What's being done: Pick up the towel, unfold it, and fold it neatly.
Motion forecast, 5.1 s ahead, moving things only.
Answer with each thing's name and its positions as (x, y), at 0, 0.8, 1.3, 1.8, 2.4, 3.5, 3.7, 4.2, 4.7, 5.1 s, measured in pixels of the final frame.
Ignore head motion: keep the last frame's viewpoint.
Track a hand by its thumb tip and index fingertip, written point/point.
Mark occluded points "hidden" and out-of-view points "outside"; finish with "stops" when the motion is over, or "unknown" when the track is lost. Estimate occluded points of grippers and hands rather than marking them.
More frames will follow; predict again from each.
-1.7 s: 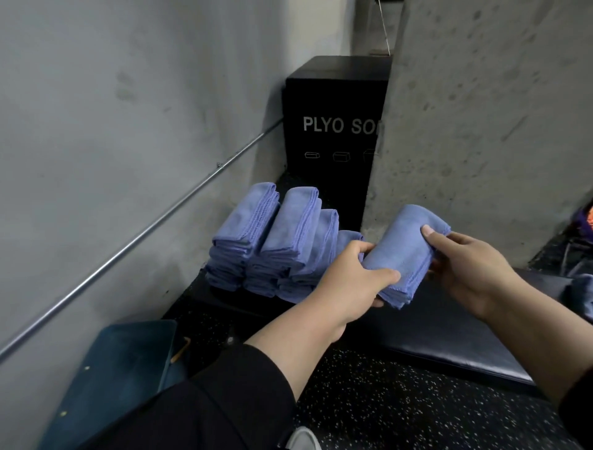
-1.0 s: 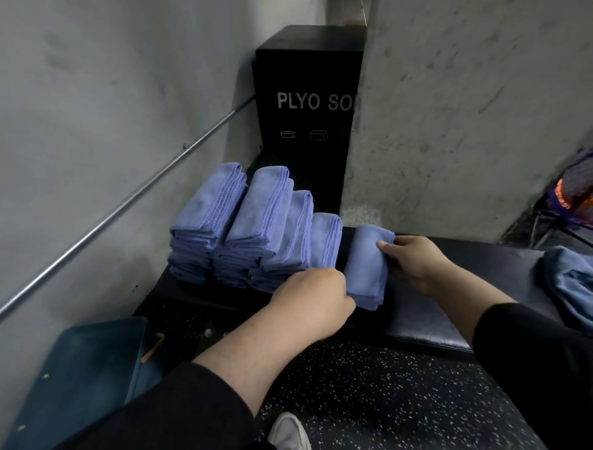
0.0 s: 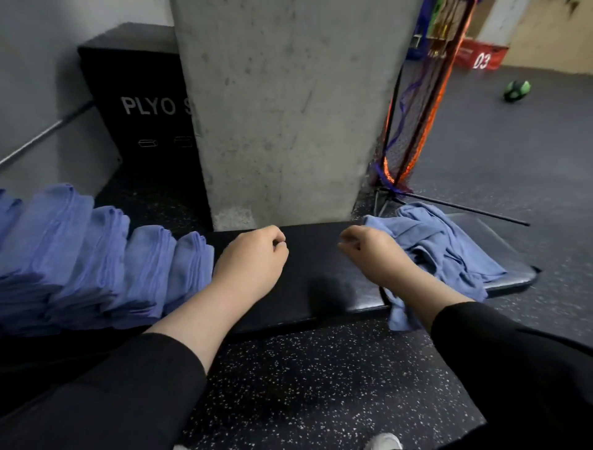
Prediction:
blue Yoga Fitness towel: (408, 260) (393, 257) (327, 246) (312, 249) (312, 255) (321, 264) (331, 254) (380, 222) (368, 279) (335, 281)
left hand: (279, 240)/(285, 241) (352, 253)/(344, 247) (285, 210)/(290, 225) (278, 203)/(277, 223) (285, 223)/(285, 211) (276, 221)/(262, 223) (233, 182)/(206, 199) outside (165, 21)/(146, 80) (225, 121)/(226, 138)
right hand: (340, 245)/(343, 240) (363, 229)/(369, 242) (313, 215)/(312, 220) (275, 258)/(284, 240) (287, 242)/(296, 239) (351, 198)/(354, 198) (401, 131)/(399, 135) outside outside/(568, 38) (436, 134)/(428, 134)

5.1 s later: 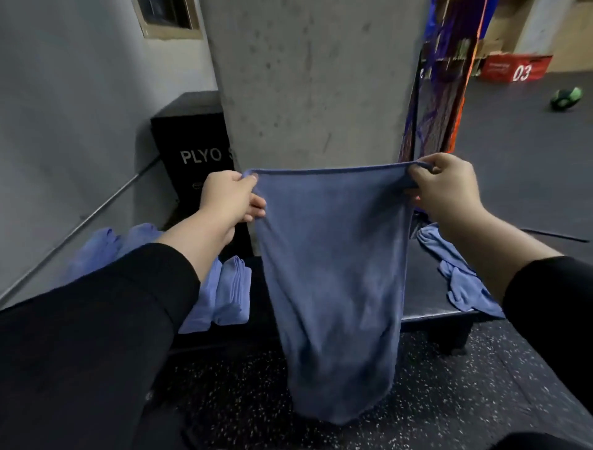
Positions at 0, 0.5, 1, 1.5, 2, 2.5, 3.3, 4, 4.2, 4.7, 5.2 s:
blue Yoga Fitness towel: (335, 288) (329, 298) (330, 311) (339, 302) (338, 300) (340, 300) (341, 299) (343, 297) (346, 298) (344, 294) (345, 287)
left hand: (253, 174)/(254, 186) (318, 287)/(312, 273) (318, 274)/(310, 257) (323, 280)/(317, 262) (319, 263)/(312, 249) (314, 309)/(307, 303) (304, 283)/(296, 265) (309, 322)/(298, 314) (307, 349)/(303, 321) (302, 312)/(297, 316) (309, 328)/(306, 316)
right hand: (415, 169)/(409, 170) (338, 276)/(348, 266) (333, 274)/(344, 256) (331, 252)/(338, 239) (346, 270)/(349, 254) (369, 296)/(370, 290) (365, 282)/(365, 265) (395, 311)/(392, 298) (407, 328)/(400, 309) (397, 303)/(401, 302) (406, 330)/(401, 313)

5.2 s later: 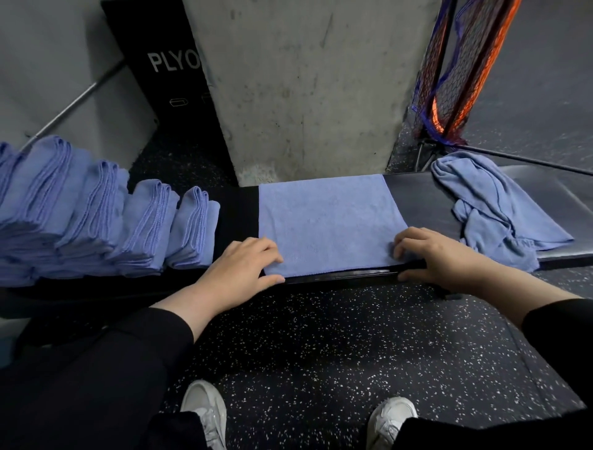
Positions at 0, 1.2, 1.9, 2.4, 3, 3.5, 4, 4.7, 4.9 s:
blue Yoga Fitness towel: (332, 228) (329, 277) (315, 238) (318, 248) (315, 234) (320, 241) (324, 250) (331, 245) (330, 252)
left hand: (283, 276)/(282, 262) (251, 274)/(261, 290) (245, 182)/(247, 196) (270, 203)/(263, 215) (240, 181)/(253, 192) (272, 202)/(263, 218) (270, 221)/(258, 237) (262, 187)/(256, 201) (258, 180)/(254, 194)
right hand: (401, 282)/(399, 262) (420, 270)/(424, 279) (365, 180)/(362, 183) (358, 207)/(364, 216) (388, 179)/(383, 191) (363, 199)/(363, 206) (373, 223)/(369, 229) (379, 182)/(377, 187) (380, 176)/(384, 183)

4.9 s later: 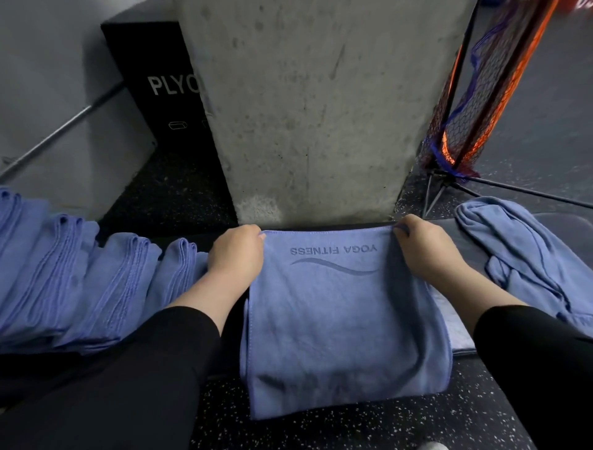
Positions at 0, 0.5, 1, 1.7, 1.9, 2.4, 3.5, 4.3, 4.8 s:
blue Yoga Fitness towel: (341, 317) (339, 314) (340, 317) (342, 337) (373, 335) (376, 357) (331, 300) (330, 297) (331, 292)
left hand: (257, 228)/(252, 244) (266, 242)/(273, 232) (255, 249)/(264, 238) (179, 190)/(180, 209) (84, 135)/(102, 178) outside/(17, 162) (311, 301)/(306, 267) (283, 369)/(285, 313) (240, 352)/(254, 335)
right hand: (399, 226)/(404, 234) (386, 249)/(385, 233) (393, 241)/(415, 241) (520, 194)/(542, 208) outside outside (345, 284)/(357, 251) (407, 370)/(388, 324) (431, 339)/(413, 328)

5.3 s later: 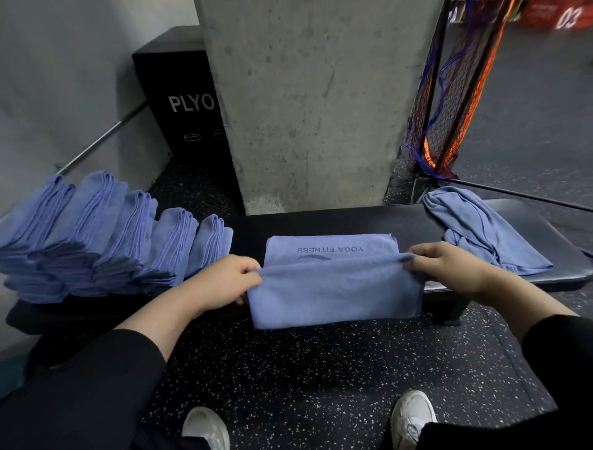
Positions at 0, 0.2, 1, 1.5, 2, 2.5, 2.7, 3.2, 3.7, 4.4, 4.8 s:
blue Yoga Fitness towel: (335, 283) (335, 274) (334, 269) (324, 257) (324, 251) (326, 248) (324, 246) (332, 243) (328, 259) stops
left hand: (256, 279)/(254, 289) (261, 249)/(256, 257) (313, 263)/(317, 254) (295, 252)/(294, 238) (288, 265)/(288, 266) (290, 273)/(293, 271) (303, 282)/(303, 272) (296, 267)/(294, 271) (300, 234)/(302, 234) (315, 241)/(320, 231) (313, 256)/(314, 235)
right hand: (404, 263)/(413, 274) (396, 241)/(408, 252) (349, 241)/(357, 238) (333, 252)/(346, 249) (339, 235)/(325, 220) (329, 316)/(328, 287) (337, 296)/(340, 291) (353, 254)/(370, 269) (354, 247)/(355, 248) (346, 230)/(350, 221) (344, 260)/(342, 240)

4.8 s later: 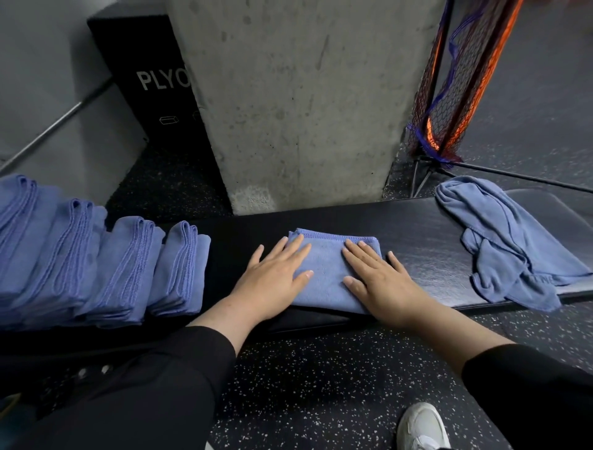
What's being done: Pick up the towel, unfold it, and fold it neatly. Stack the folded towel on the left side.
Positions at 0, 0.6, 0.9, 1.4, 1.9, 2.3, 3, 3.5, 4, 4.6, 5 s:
blue Yoga Fitness towel: (328, 270) (333, 270) (333, 277) (335, 271) (335, 269) (328, 256) (244, 261) (224, 265) (218, 266) stops
crumpled blue towel: (506, 243) (506, 243) (506, 243) (506, 243) (506, 243) (506, 243) (506, 243) (506, 243) (506, 243) (509, 230) (395, 236)
left hand: (308, 269)/(308, 241) (316, 307)/(315, 272) (306, 277)/(300, 276) (324, 280)/(318, 247) (320, 287)/(315, 242) (315, 261)/(293, 239) (221, 290)/(207, 277) (195, 322)/(202, 318) (276, 258)/(279, 243) (383, 262)/(379, 253) (352, 259)/(349, 249)
right hand: (346, 276)/(343, 247) (366, 286)/(368, 287) (362, 297)/(363, 271) (359, 272)/(352, 257) (369, 280)/(359, 253) (353, 209)/(354, 215) (250, 238)/(246, 241) (232, 243)/(245, 258) (307, 222)/(312, 230) (477, 262)/(498, 254) (380, 271)/(382, 260)

